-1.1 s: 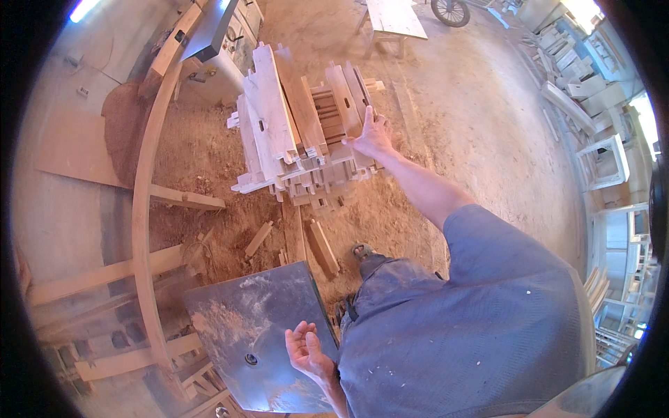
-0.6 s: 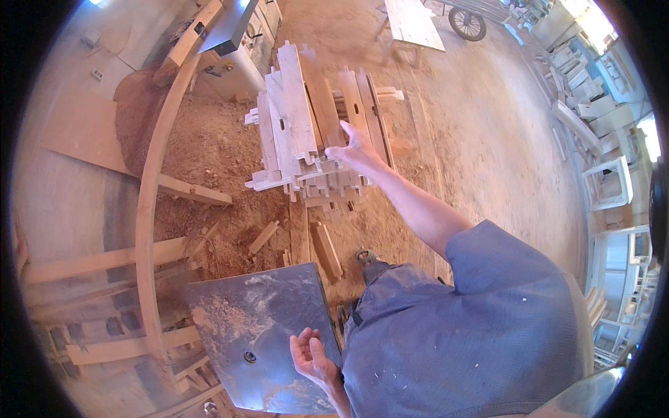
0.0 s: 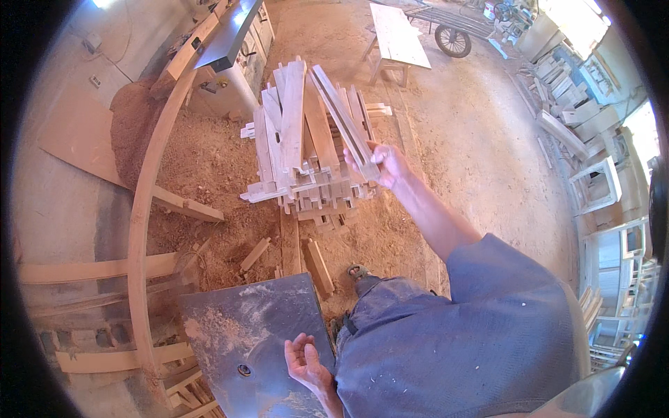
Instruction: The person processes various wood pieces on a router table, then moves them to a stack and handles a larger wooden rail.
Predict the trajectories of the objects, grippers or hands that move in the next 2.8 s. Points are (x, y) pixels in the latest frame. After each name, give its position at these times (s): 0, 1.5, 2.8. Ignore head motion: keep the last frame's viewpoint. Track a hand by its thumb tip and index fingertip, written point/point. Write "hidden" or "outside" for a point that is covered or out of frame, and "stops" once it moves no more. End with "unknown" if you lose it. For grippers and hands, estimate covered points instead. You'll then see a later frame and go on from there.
grooved wooden piece: (343, 120) (279, 369) (265, 363)
left hand: (307, 346)/(289, 337) (261, 387)/(259, 389) (261, 378)/(259, 383)
right hand: (372, 158)/(351, 142) (314, 340)/(295, 340) (311, 340)/(288, 339)

